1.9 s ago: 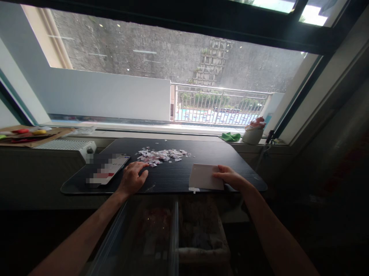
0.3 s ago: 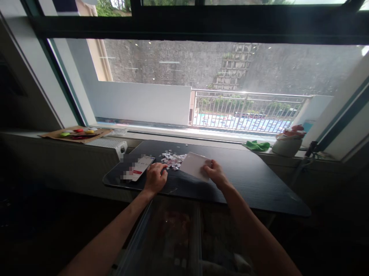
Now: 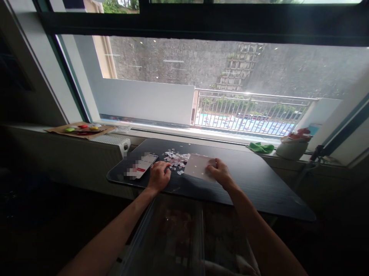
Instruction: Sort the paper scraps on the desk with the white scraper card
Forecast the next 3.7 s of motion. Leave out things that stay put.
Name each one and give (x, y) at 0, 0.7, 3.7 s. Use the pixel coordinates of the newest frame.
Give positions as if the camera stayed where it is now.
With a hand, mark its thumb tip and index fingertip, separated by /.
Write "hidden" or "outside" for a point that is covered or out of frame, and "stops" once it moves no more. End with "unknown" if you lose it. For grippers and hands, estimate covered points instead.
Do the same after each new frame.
left hand: (167, 170)/(171, 167) (169, 171)/(173, 169) (170, 165)/(168, 159)

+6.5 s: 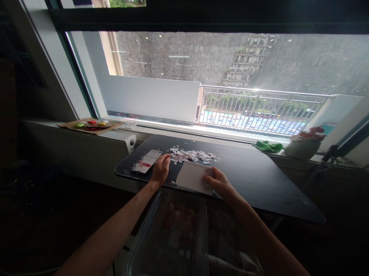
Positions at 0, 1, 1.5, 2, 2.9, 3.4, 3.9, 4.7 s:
white scraper card: (195, 177) (199, 183) (211, 176) (229, 174) (238, 183) (236, 187) (231, 172) (201, 152)
pile of paper scraps: (191, 156) (191, 156) (191, 156) (191, 156) (191, 156) (191, 156) (191, 156) (183, 156)
right hand: (202, 177)/(204, 174) (207, 180)/(208, 176) (219, 177)/(220, 173) (234, 174)/(237, 170) (246, 183)/(247, 180) (243, 188)/(243, 184) (240, 175)/(241, 173) (208, 154)/(208, 152)

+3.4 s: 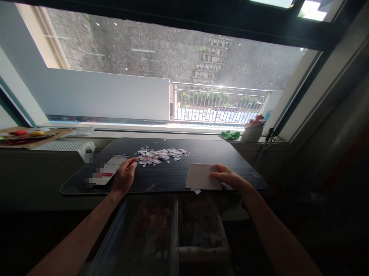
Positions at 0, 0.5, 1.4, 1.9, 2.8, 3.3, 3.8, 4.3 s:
white scraper card: (204, 176) (199, 164) (170, 150) (183, 154) (198, 163) (198, 164) (201, 169) (206, 168)
pile of paper scraps: (161, 155) (161, 155) (151, 157) (154, 157) (160, 156) stops
left hand: (138, 161)/(135, 157) (136, 162)/(139, 160) (138, 165)/(141, 162) (150, 174)/(153, 172) (154, 169)/(157, 167) stops
right hand: (210, 176)/(210, 173) (206, 165)/(208, 162) (178, 151)/(177, 149) (188, 155)/(189, 153) (204, 161)/(207, 153) (206, 162)/(208, 154) (210, 166)/(210, 157) (213, 165)/(214, 157)

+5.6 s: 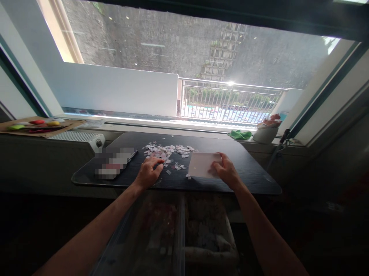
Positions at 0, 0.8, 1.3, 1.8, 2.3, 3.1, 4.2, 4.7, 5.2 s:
white scraper card: (205, 165) (196, 156) (211, 166) (206, 170) (213, 174) (217, 174) (186, 176) (183, 172) (185, 177)
right hand: (212, 162)/(213, 155) (203, 155)/(203, 147) (219, 165)/(221, 158) (212, 167)/(213, 162) (218, 172)/(217, 166) (223, 170)/(222, 165) (195, 173)/(197, 167) (190, 168)/(192, 162) (192, 174)/(194, 168)

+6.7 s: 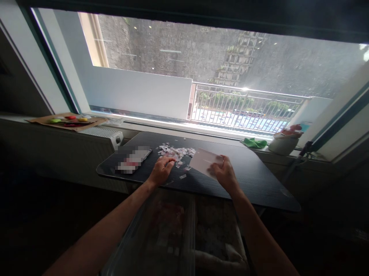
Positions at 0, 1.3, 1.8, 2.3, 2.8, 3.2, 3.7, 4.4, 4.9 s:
white scraper card: (206, 163) (193, 172) (199, 177) (195, 171) (192, 177) (193, 173) (190, 177) (201, 161) (203, 166)
right hand: (212, 164)/(215, 157) (201, 170)/(202, 165) (206, 176)/(207, 170) (201, 172)/(204, 165) (200, 176)/(201, 169) (199, 174)/(202, 167) (198, 174)/(200, 167) (207, 161)/(209, 153) (211, 164)/(211, 156)

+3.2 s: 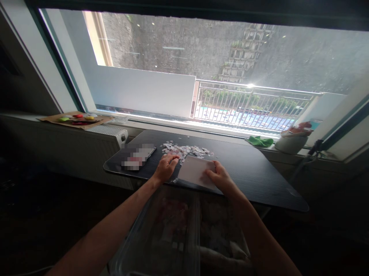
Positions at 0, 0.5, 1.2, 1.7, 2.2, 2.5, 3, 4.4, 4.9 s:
white scraper card: (197, 171) (194, 175) (205, 159) (207, 164) (216, 165) (222, 166) (202, 169) (220, 169) (203, 174)
left hand: (175, 159)/(180, 159) (175, 159)/(180, 159) (175, 158)/(180, 159) (176, 159)/(180, 160) (181, 166)/(183, 168) (180, 165)/(183, 167) stops
right hand: (203, 172)/(206, 165) (202, 172)/(204, 166) (211, 160)/(213, 152) (216, 163)/(215, 154) (224, 164)/(225, 155) (230, 165)/(231, 156) (212, 168)/(211, 158) (232, 168)/(233, 160) (213, 173)/(212, 163)

